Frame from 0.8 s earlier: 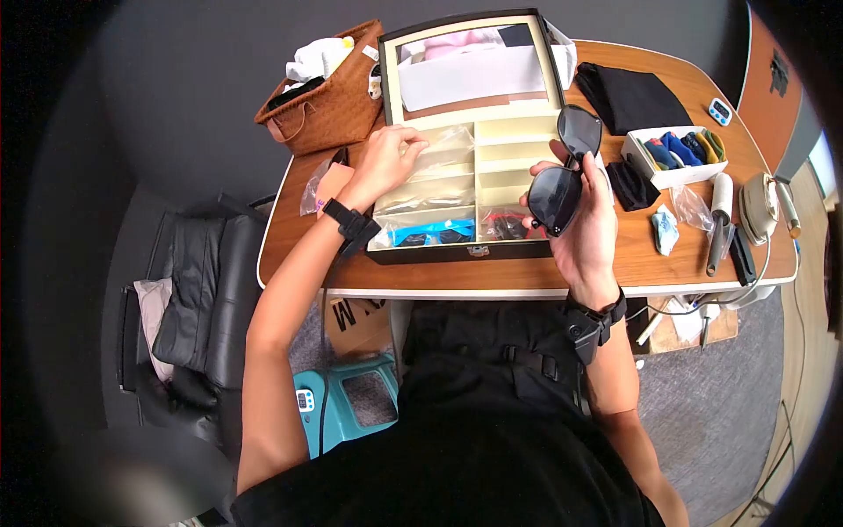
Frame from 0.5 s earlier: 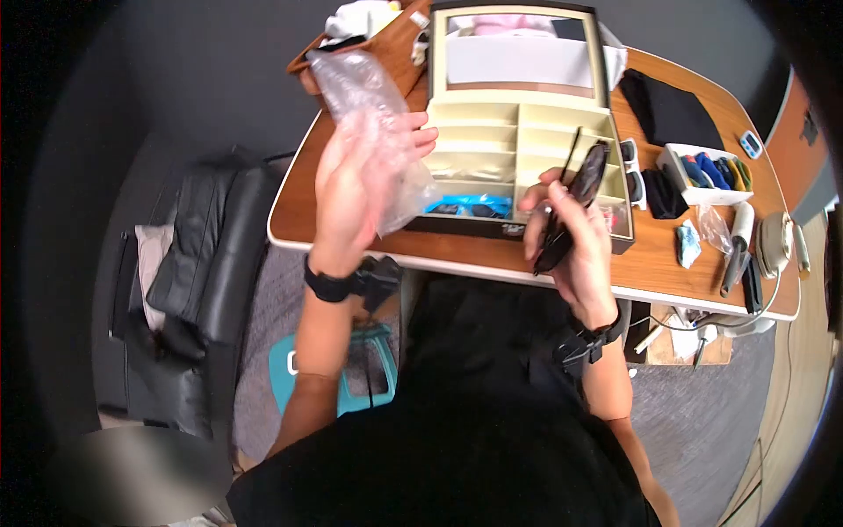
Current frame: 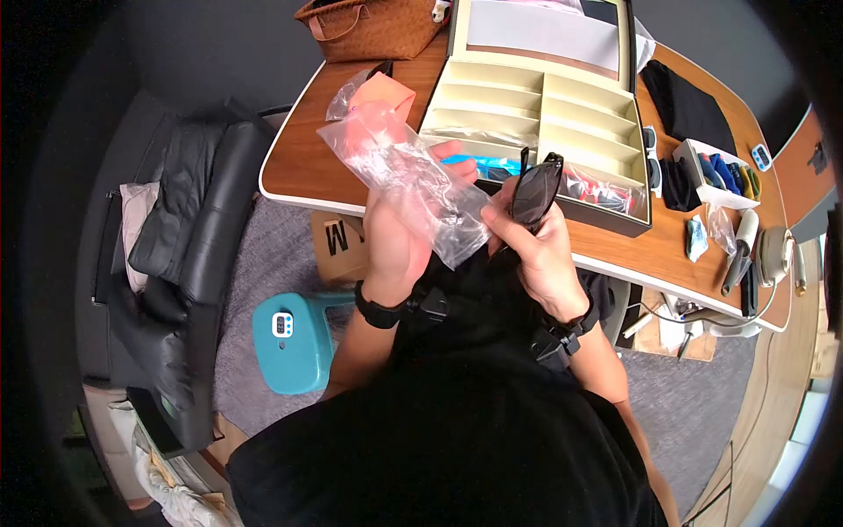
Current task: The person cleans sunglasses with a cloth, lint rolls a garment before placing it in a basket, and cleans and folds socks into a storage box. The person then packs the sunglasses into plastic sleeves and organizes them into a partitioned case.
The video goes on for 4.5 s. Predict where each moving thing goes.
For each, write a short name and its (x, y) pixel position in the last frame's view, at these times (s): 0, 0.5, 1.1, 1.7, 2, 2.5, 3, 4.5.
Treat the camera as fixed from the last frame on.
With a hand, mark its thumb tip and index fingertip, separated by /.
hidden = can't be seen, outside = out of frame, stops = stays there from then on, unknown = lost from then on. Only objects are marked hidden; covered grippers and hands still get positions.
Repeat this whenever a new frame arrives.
black sunglasses: (535, 195) (502, 204) (472, 225) (471, 239) (458, 227) (440, 189) (452, 169) (485, 252)
clear plastic sleeve: (406, 182) (379, 172) (364, 183) (392, 163) (367, 159) (422, 172) (462, 183) (487, 246)
left hand: (404, 160)/(431, 133) (388, 169)/(410, 141) (337, 189)/(399, 150) (442, 190)/(467, 186) (433, 182)/(444, 174) (475, 196)/(491, 186) (497, 212)/(522, 230) (465, 211)/(466, 208)
right hand: (482, 215)/(494, 201) (469, 229)/(477, 206) (464, 254)/(466, 231) (466, 259)/(474, 234) (463, 259)/(480, 185) (507, 236)/(524, 189) (518, 244)/(515, 196) (527, 218)/(535, 202)

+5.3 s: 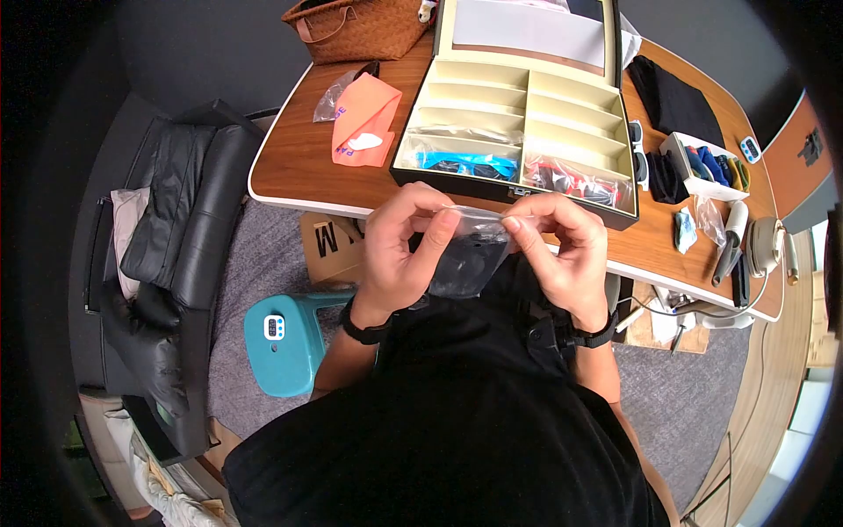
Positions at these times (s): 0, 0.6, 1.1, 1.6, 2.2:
black sunglasses: (468, 258) (485, 271) (499, 270) (564, 216) hidden
clear plastic sleeve: (468, 252) (487, 264) (501, 263) (558, 209) (563, 151)
left hand: (455, 216)/(453, 213) (474, 229)/(466, 227) (474, 234)/(468, 226) (414, 216)/(438, 224) (438, 214)/(446, 223)
right hand: (507, 226)/(509, 217) (501, 233)/(502, 225) (507, 235)/(511, 227) (557, 224)/(571, 200) (552, 164)/(563, 139)

